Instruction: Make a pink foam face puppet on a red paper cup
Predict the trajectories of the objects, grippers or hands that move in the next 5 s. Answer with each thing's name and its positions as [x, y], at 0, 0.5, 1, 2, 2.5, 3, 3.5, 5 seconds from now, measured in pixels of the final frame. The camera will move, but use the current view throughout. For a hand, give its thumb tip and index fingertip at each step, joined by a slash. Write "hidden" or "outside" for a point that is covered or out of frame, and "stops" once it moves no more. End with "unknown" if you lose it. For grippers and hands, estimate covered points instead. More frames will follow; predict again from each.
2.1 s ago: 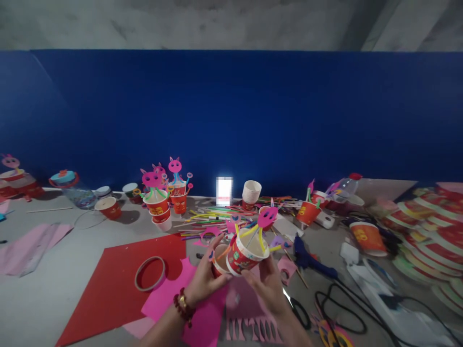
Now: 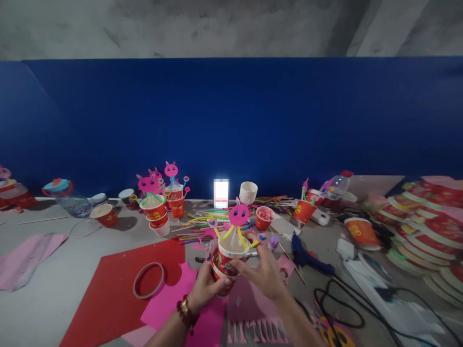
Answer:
red cup puppet with pink face and yellow straws: [231, 255] [229, 254] [228, 252] [215, 242] [208, 186] [202, 188] stops
red cup puppet with pink face and orange straws: [224, 277] [223, 279] [222, 276] [216, 263] [205, 202] stops
left hand: [228, 278]/[228, 256] [223, 276]/[225, 254] [225, 281]/[223, 251] [218, 264]/[215, 248] [200, 247]/[197, 232] [205, 249]/[206, 237] [208, 250]/[210, 238] [209, 250]/[212, 239]
right hand: [235, 259]/[242, 235] [233, 256]/[240, 235] [231, 258]/[237, 234] [217, 276]/[222, 257] [203, 205]/[207, 197] [198, 201]/[201, 196] [201, 201]/[203, 197] [201, 204]/[205, 197]

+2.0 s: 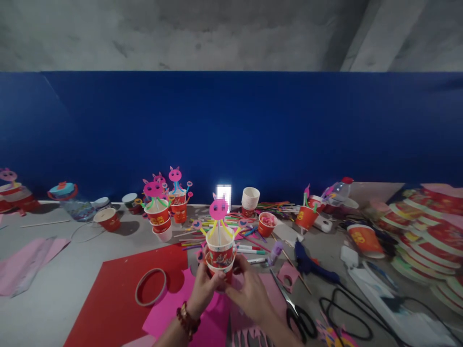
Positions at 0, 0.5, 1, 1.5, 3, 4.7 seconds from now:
red cup puppet with pink face and yellow straws: [220, 248] [211, 192] [204, 193] [203, 195] [206, 196] [202, 198]
red cup puppet with pink face and orange straws: [221, 270] [208, 208] [203, 206] [204, 208] stops
left hand: [223, 271]/[219, 254] [204, 253]/[201, 238] [210, 255]/[210, 243] [213, 256]/[214, 244] [214, 256]/[216, 245] [214, 256]/[219, 247]
right hand: [221, 283]/[226, 264] [206, 210]/[210, 203] [200, 206]/[204, 201] [203, 206]/[206, 202] [203, 210]/[207, 202] [203, 214]/[206, 206]

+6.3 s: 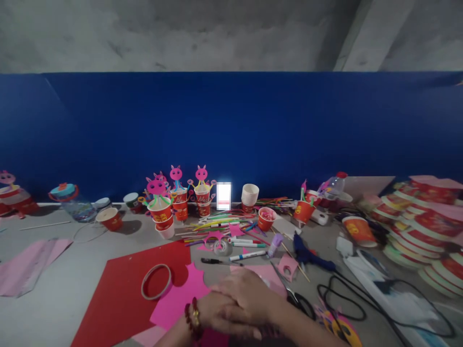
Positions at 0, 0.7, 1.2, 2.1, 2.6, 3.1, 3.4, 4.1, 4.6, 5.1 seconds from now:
small bright pink foam scrap: [235, 230] [235, 230] [236, 231] [215, 241] hidden hidden hidden [217, 244] stops
right hand: [217, 313]/[209, 293] [252, 297]/[245, 298] [260, 319]/[253, 319] [262, 311]/[255, 316] [263, 310]/[256, 315] [263, 311]/[256, 316] [263, 309]/[256, 313] [269, 285]/[260, 276] [269, 280]/[266, 283] [267, 281]/[260, 277]

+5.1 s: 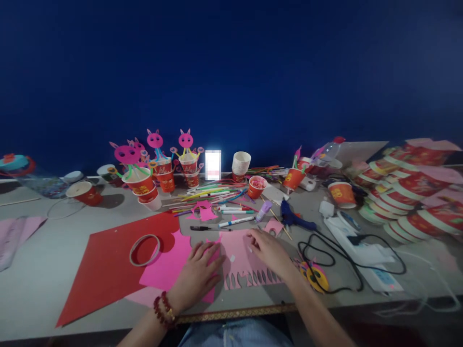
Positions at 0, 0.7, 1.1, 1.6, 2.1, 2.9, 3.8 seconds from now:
small white paper strip: [250, 241] [241, 257] [252, 219] [264, 178] [261, 180] hidden hidden
tiny white paper scrap: [232, 258] [232, 258] [233, 257] [265, 182] [261, 183] hidden hidden
left hand: [216, 273]/[226, 258] [216, 273]/[226, 257] [217, 273]/[226, 257] [216, 273]/[225, 258] [216, 274]/[225, 258] [218, 274]/[225, 256] [229, 303]/[240, 275]
right hand: [254, 242]/[247, 240] [246, 251]/[243, 254] [238, 255]/[232, 259] [267, 173]/[265, 175] [265, 175]/[261, 176] [242, 252]/[231, 239] [268, 270]/[258, 261]

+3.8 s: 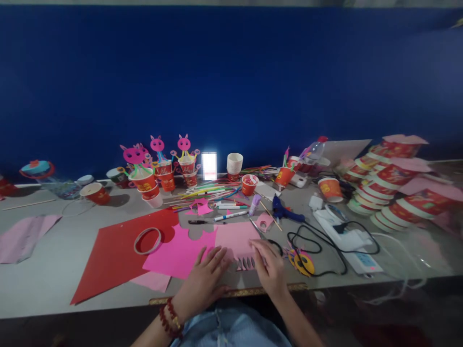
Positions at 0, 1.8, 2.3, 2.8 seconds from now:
large thin tape roll: [148, 241] [155, 226] [167, 212] [167, 212]
left hand: [223, 285]/[232, 260] [160, 232]/[161, 231] [191, 239]/[195, 230] [208, 291]/[211, 241]

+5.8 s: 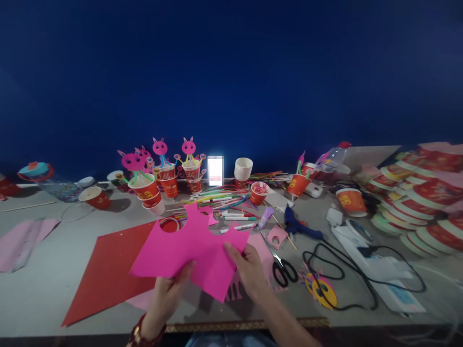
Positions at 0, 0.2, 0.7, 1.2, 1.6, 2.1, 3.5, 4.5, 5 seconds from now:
bright pink foam sheet with cutouts: [194, 253] [187, 257] [203, 264] [220, 277] [222, 285] [223, 285] [226, 269] [224, 263] [224, 264]
left hand: [192, 262]/[193, 257] [182, 264]/[180, 265] [185, 264]/[189, 260] [184, 255]/[183, 241] [210, 237]/[217, 232] [226, 224]/[228, 222] [212, 249]/[217, 237] [216, 242]/[217, 231] [214, 244]/[217, 233]
right hand: [227, 243]/[225, 254] [241, 237]/[241, 248] [243, 258]/[244, 267] [257, 271]/[251, 274] [259, 277]/[251, 278] [259, 276]/[253, 280] [258, 276]/[250, 273] [253, 265]/[248, 254] [253, 267]/[248, 260]

